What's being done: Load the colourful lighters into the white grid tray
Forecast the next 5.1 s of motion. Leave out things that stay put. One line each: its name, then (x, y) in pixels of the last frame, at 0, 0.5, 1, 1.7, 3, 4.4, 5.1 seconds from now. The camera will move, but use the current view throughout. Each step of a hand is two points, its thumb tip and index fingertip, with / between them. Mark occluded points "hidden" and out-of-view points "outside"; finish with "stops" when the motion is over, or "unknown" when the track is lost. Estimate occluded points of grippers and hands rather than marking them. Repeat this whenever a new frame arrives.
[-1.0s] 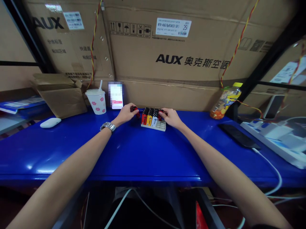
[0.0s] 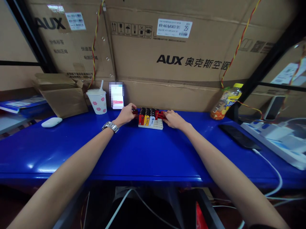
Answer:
red lighter: (134, 111) (132, 103) (133, 103) (133, 102) (133, 104) (136, 103) (154, 108)
red lighter: (163, 114) (169, 110) (175, 108) (173, 108) (165, 116) (157, 116) (156, 118)
left hand: (138, 115)/(137, 110) (137, 102)/(135, 108) (139, 101)/(132, 109) (140, 101)/(133, 109) (139, 99)/(135, 110) (144, 100)/(136, 109) (155, 110)/(157, 107)
right hand: (163, 119)/(162, 117) (167, 109)/(165, 110) (168, 104)/(171, 111) (165, 106)/(172, 113) (164, 120)/(166, 118) (156, 114)/(158, 113) (156, 107)/(154, 105)

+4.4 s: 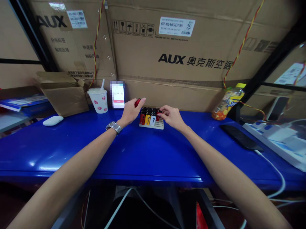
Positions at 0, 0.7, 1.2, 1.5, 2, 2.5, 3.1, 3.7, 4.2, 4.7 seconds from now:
red lighter: (137, 102) (155, 108) (163, 114) (158, 117) stops
red lighter: hidden hidden hidden hidden (165, 113) (165, 116) (167, 111) (157, 105) (139, 96) (141, 99)
red lighter: hidden hidden hidden hidden (165, 115) (165, 118) (169, 113) (164, 101) (173, 108) (174, 108)
left hand: (145, 99)/(137, 108) (157, 109)/(158, 106) (145, 102)/(146, 104) (142, 102)/(144, 108) (143, 103)/(145, 110) (143, 103)/(145, 110) (143, 102)/(145, 106) (158, 109)/(158, 105) (141, 95)/(141, 95) (140, 93)/(144, 103)
right hand: (157, 114)/(159, 113) (158, 106)/(156, 104) (166, 108)/(169, 111) (158, 114)/(161, 112) (168, 110)/(166, 107) (164, 118)/(164, 116) (167, 112)/(165, 113) (161, 103)/(157, 100) (172, 99)/(173, 109) (166, 105)/(169, 113)

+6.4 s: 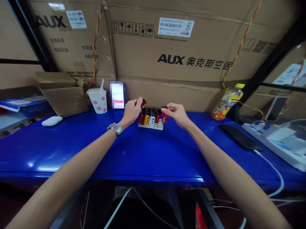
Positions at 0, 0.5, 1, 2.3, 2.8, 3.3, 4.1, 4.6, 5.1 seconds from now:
red lighter: (143, 103) (146, 103) (156, 108) (152, 111) stops
red lighter: (164, 114) (158, 118) (157, 120) hidden hidden hidden hidden hidden hidden
blue lighter: hidden hidden hidden hidden hidden hidden (140, 132) (145, 121) (138, 118)
blue lighter: hidden hidden hidden hidden hidden hidden (142, 143) (152, 125) (146, 119)
left hand: (142, 97)/(143, 108) (145, 98)/(144, 109) (156, 110)/(158, 110) (143, 104)/(144, 108) (134, 106)/(137, 107) unknown
right hand: (161, 110)/(165, 111) (159, 111)/(162, 111) (160, 107)/(161, 110) (160, 110)/(162, 113) (168, 111)/(169, 108) (156, 116)/(153, 113) (169, 138)/(163, 132) (157, 125)/(153, 122) (160, 124)/(158, 122)

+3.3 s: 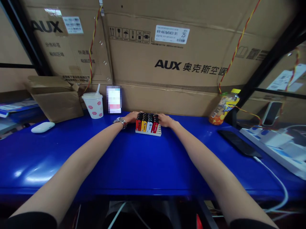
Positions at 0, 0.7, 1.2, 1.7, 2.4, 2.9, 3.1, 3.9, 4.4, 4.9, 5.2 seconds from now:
blue lighter: hidden hidden hidden (160, 128) (162, 117) (166, 120) (167, 121) (166, 122) (161, 113) (154, 113) (153, 114)
blue lighter: hidden hidden hidden hidden hidden hidden hidden (165, 123) (170, 133) stops
blue lighter: hidden (136, 140) (142, 128) (134, 125) (129, 120) (130, 120) (131, 122) stops
blue lighter: hidden (138, 152) (149, 132) (143, 126) stops
right hand: (154, 121)/(151, 119) (166, 146)/(160, 139) (155, 132)/(151, 128) (158, 130)/(155, 128) (159, 119)/(161, 116) unknown

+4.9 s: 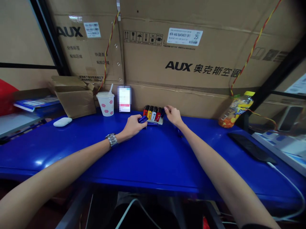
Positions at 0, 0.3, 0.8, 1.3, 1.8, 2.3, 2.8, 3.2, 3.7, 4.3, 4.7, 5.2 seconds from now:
blue lighter: (180, 133) (180, 133) (180, 133) (180, 133) (180, 133) (169, 122) (171, 112) (181, 110) (168, 115) (168, 114) (169, 114) (164, 115)
blue lighter: (143, 120) (143, 118) (164, 109) (163, 111) (162, 114) (162, 114) (162, 114) (162, 114) hidden hidden hidden hidden
blue lighter: (144, 127) (144, 127) (144, 127) (144, 127) (144, 124) (143, 121) (142, 115) (138, 116) (141, 117) stops
left hand: (146, 123)/(143, 123) (147, 122)/(144, 122) (143, 121)/(146, 117) (141, 128)/(143, 127) (145, 127)/(145, 125) (148, 122)/(146, 122) (146, 114)/(143, 118) (145, 113)/(139, 121) (146, 119)/(141, 123) (145, 121)/(141, 122) stops
right hand: (164, 108)/(164, 110) (156, 109)/(157, 112) (167, 106)/(169, 109) (164, 113)/(165, 111) (175, 127)/(176, 123) (169, 126)/(168, 122) (171, 106)/(175, 111) (181, 100)/(181, 106) (162, 114)/(167, 118) (160, 114)/(167, 119) (168, 108)/(166, 112) (165, 113)/(168, 112)

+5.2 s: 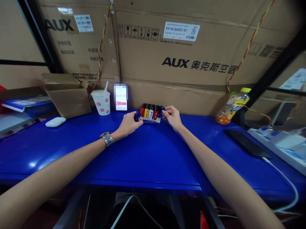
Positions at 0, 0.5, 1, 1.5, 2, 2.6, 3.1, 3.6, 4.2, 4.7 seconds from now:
blue lighter: (137, 116) (140, 118) (155, 113) (161, 114) (160, 114) (160, 114) (160, 114) (160, 114) hidden hidden
blue lighter: (149, 122) (149, 122) (149, 122) (149, 122) (146, 122) (142, 120) (145, 119) (141, 120) (143, 120) (155, 112)
left hand: (141, 120)/(137, 121) (143, 122)/(141, 121) (145, 124)/(145, 118) (147, 126)/(145, 124) (145, 116)/(143, 116) (145, 124)/(146, 117) (149, 120)/(150, 123) (146, 123)/(137, 127) (145, 125)/(142, 125) (147, 126)/(144, 117)
right hand: (162, 110)/(165, 110) (158, 110)/(160, 113) (160, 109)/(162, 111) (162, 111)/(163, 110) (163, 113)/(164, 108) (163, 116)/(162, 109) (163, 117)/(162, 110) (163, 118)/(162, 111) (157, 112)/(159, 112) (158, 108)/(160, 112)

